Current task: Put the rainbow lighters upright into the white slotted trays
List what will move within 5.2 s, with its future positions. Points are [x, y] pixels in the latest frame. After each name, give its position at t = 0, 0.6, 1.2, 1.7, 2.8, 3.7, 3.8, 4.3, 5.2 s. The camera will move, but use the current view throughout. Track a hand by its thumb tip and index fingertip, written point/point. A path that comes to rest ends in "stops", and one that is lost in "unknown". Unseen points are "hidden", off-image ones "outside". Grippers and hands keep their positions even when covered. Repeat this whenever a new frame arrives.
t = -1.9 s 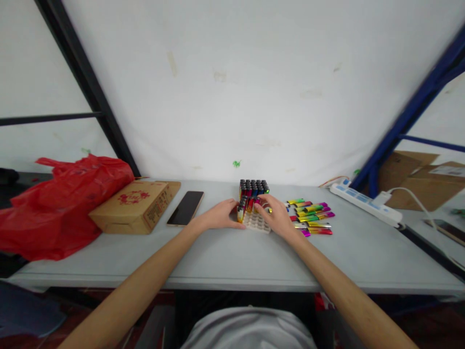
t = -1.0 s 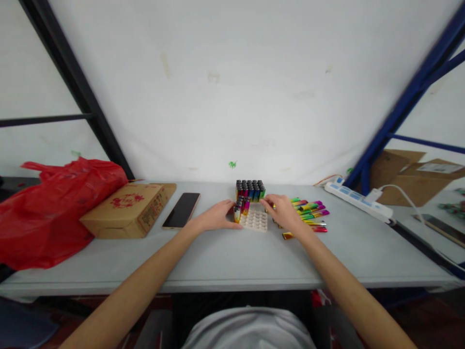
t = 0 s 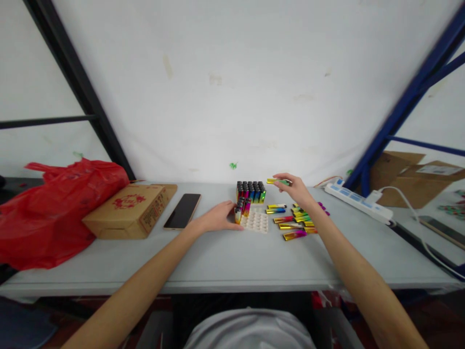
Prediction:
green rainbow lighter: [280, 181] [271, 201] [265, 205] [263, 202] [247, 210] stops
right hand: [274, 184]/[274, 179] [268, 189]/[265, 196] [257, 202]/[264, 214] [256, 201]/[260, 209] [271, 200]/[273, 204] [295, 230]/[291, 211] [291, 228]/[289, 210] [318, 198]/[313, 194] [305, 202]/[301, 202]

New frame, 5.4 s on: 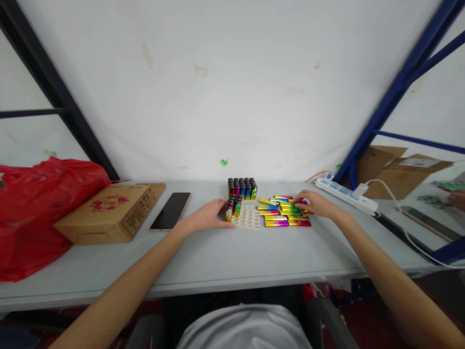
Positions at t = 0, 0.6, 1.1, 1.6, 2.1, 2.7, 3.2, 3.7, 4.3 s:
green rainbow lighter: [299, 203] [291, 197] [255, 186] [255, 199] [254, 198] [239, 210] stops
blue rainbow lighter: hidden hidden hidden [280, 201] [280, 201] [280, 201] [279, 200] [277, 199] [267, 188]
right hand: [296, 203]/[295, 204] [292, 196]/[291, 193] [252, 177]/[252, 181] [247, 197]/[254, 208] [246, 196]/[250, 203] [237, 211]/[244, 215] [264, 194]/[266, 199] [280, 201]/[277, 199] [266, 185]/[267, 190]

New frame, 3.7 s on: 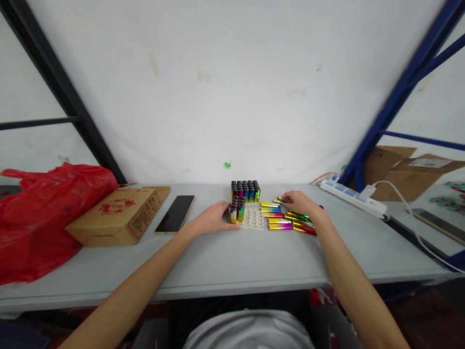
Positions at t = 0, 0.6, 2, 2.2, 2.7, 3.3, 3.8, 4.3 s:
blue rainbow lighter: [281, 202] [270, 191] [257, 199] [251, 206] [245, 214] [240, 217] [235, 217] [235, 217]
right hand: [284, 204]/[281, 202] [270, 187]/[270, 193] [250, 199]/[254, 208] [246, 206]/[255, 214] [242, 215]/[250, 221] [242, 217]/[251, 222] [276, 201]/[276, 201] [275, 202]/[275, 200]

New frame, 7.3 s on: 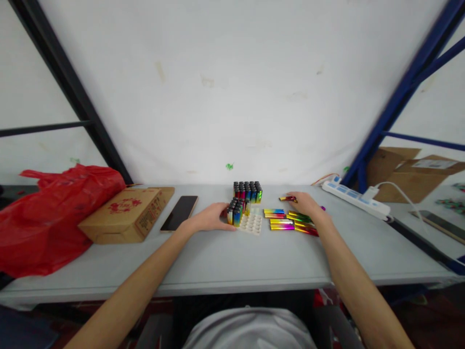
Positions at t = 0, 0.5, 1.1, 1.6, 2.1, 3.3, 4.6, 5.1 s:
red rainbow lighter: [288, 198] [280, 189] [273, 194] [265, 204] [257, 199] [248, 209] stops
blue rainbow lighter: [274, 211] [274, 211] hidden hidden hidden hidden [272, 198] [266, 196]
right hand: [290, 200]/[286, 196] [277, 191]/[278, 188] [271, 185]/[271, 198] [262, 192]/[267, 207] [260, 192]/[252, 201] [245, 211]/[248, 213] [272, 196]/[272, 196] [265, 189]/[262, 195]

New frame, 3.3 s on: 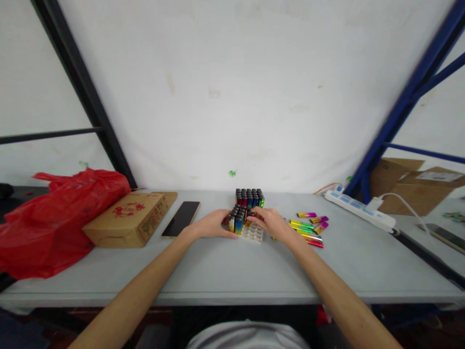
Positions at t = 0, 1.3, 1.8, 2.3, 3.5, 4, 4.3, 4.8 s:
blue rainbow lighter: hidden [273, 205] [268, 203] hidden [255, 219] [248, 218] stops
right hand: [247, 218]/[249, 219] [274, 203]/[274, 203] [267, 197]/[264, 202] unknown

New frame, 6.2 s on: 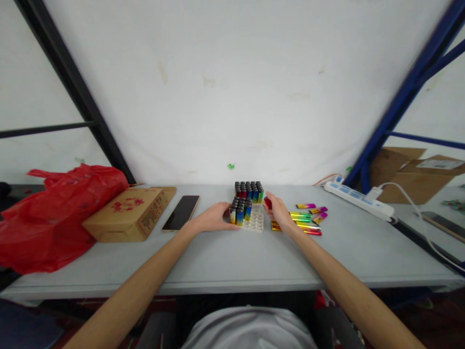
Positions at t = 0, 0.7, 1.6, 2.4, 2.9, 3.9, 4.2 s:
silver-gold rainbow lighter: hidden hidden hidden [282, 220] [273, 198] [267, 201] [266, 201]

